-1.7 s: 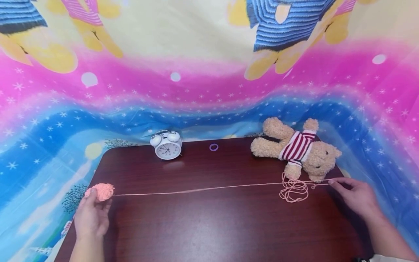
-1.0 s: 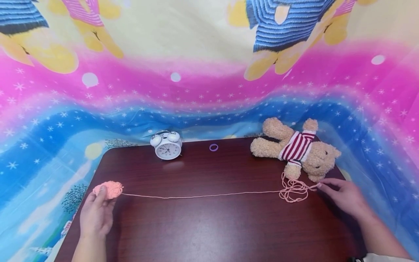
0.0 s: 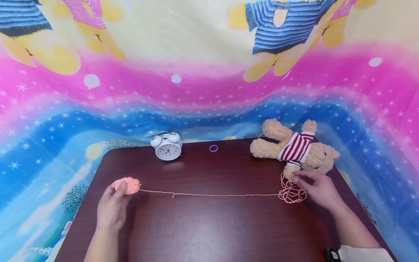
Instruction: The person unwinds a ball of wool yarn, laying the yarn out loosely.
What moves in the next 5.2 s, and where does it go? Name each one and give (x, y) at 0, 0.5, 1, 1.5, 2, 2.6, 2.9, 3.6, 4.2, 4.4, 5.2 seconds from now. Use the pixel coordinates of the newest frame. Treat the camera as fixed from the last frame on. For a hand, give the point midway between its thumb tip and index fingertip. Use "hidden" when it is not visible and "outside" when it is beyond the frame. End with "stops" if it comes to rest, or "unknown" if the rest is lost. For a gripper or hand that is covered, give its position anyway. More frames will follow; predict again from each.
ball of peach-pink yarn: (128, 186) (139, 183) (152, 180) (164, 177) (177, 176) (191, 175) (194, 174) (190, 175) (183, 173) (181, 174) (170, 176)
left hand: (122, 180) (132, 177) (144, 174) (157, 173) (170, 174) (184, 171) (186, 171) (183, 171) (175, 171) (173, 172) (162, 173)
right hand: (290, 176) (272, 175) (255, 176) (235, 178) (217, 181) (200, 183) (197, 185) (202, 186) (210, 188) (216, 185) (239, 177)

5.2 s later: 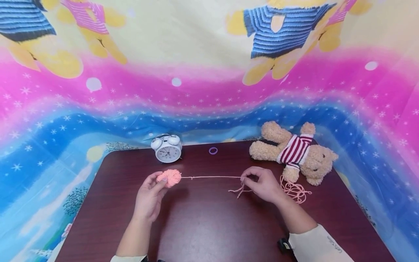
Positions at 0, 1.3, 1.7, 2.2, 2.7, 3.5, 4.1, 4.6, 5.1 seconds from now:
ball of peach-pink yarn: (170, 178) (152, 181) (146, 183) (139, 184) (132, 186) (121, 188) (127, 187) (133, 186) (143, 184)
left hand: (162, 175) (145, 178) (139, 179) (132, 181) (124, 183) (113, 186) (119, 184) (126, 183) (136, 181)
right hand: (238, 178) (275, 178) (287, 179) (299, 180) (309, 182) (314, 186) (305, 185) (298, 183) (284, 178)

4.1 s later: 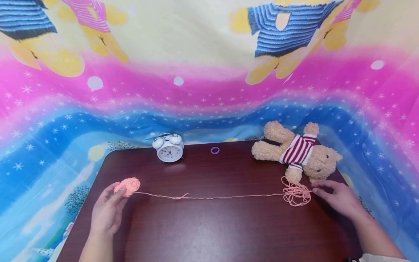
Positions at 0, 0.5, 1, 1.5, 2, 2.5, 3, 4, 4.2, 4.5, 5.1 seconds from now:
ball of peach-pink yarn: (128, 187) (135, 185) (145, 184) (158, 182) (173, 179) (186, 177) (197, 178) (202, 178) (203, 178) (202, 178) (197, 180)
left hand: (121, 184) (128, 182) (137, 181) (151, 179) (165, 176) (178, 174) (190, 174) (194, 175) (195, 175) (193, 174) (189, 176)
right hand: (308, 186) (301, 184) (286, 178) (268, 177) (251, 176) (232, 179) (214, 185) (208, 190) (207, 190) (209, 190) (223, 184)

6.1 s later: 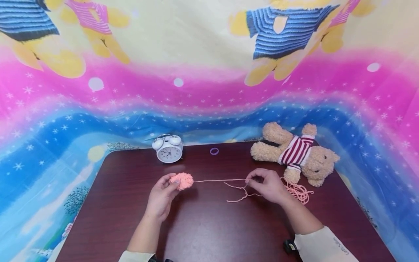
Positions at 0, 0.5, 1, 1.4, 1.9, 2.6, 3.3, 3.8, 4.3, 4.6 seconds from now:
ball of peach-pink yarn: (183, 181) (176, 182) (168, 183) (163, 184) (155, 185) (141, 186) (144, 187) (148, 185) (157, 183) (164, 182)
left hand: (175, 178) (169, 179) (161, 181) (155, 181) (147, 181) (134, 183) (137, 183) (141, 182) (149, 179) (156, 179)
right hand: (244, 181) (255, 180) (269, 180) (281, 180) (296, 180) (315, 182) (308, 186) (301, 183) (285, 178) (271, 176)

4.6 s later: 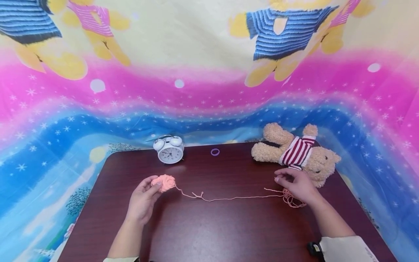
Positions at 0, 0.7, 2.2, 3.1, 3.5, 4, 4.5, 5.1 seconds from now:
ball of peach-pink yarn: (165, 183) (180, 181) (205, 181) (194, 181) (188, 182) (179, 184) (167, 185) (153, 186)
left hand: (157, 179) (173, 177) (197, 177) (186, 178) (180, 179) (172, 181) (160, 182) (146, 182)
right hand: (272, 176) (243, 179) (212, 189) (230, 183) (242, 180) (257, 179) (274, 178) (298, 179)

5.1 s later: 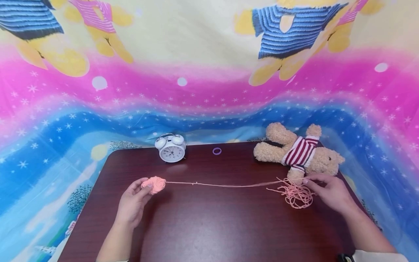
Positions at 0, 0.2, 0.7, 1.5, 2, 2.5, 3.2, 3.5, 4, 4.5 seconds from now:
ball of peach-pink yarn: (155, 185) (149, 185) (136, 187) (126, 187) (136, 186) (144, 184) (157, 182) (164, 182) (181, 179) (196, 183)
left hand: (148, 181) (143, 181) (129, 183) (119, 184) (129, 182) (137, 181) (150, 178) (157, 178) (174, 176) (189, 180)
right hand: (301, 180) (308, 180) (328, 182) (342, 185) (316, 188) (307, 185) (283, 179) (271, 178) (250, 181) (230, 187)

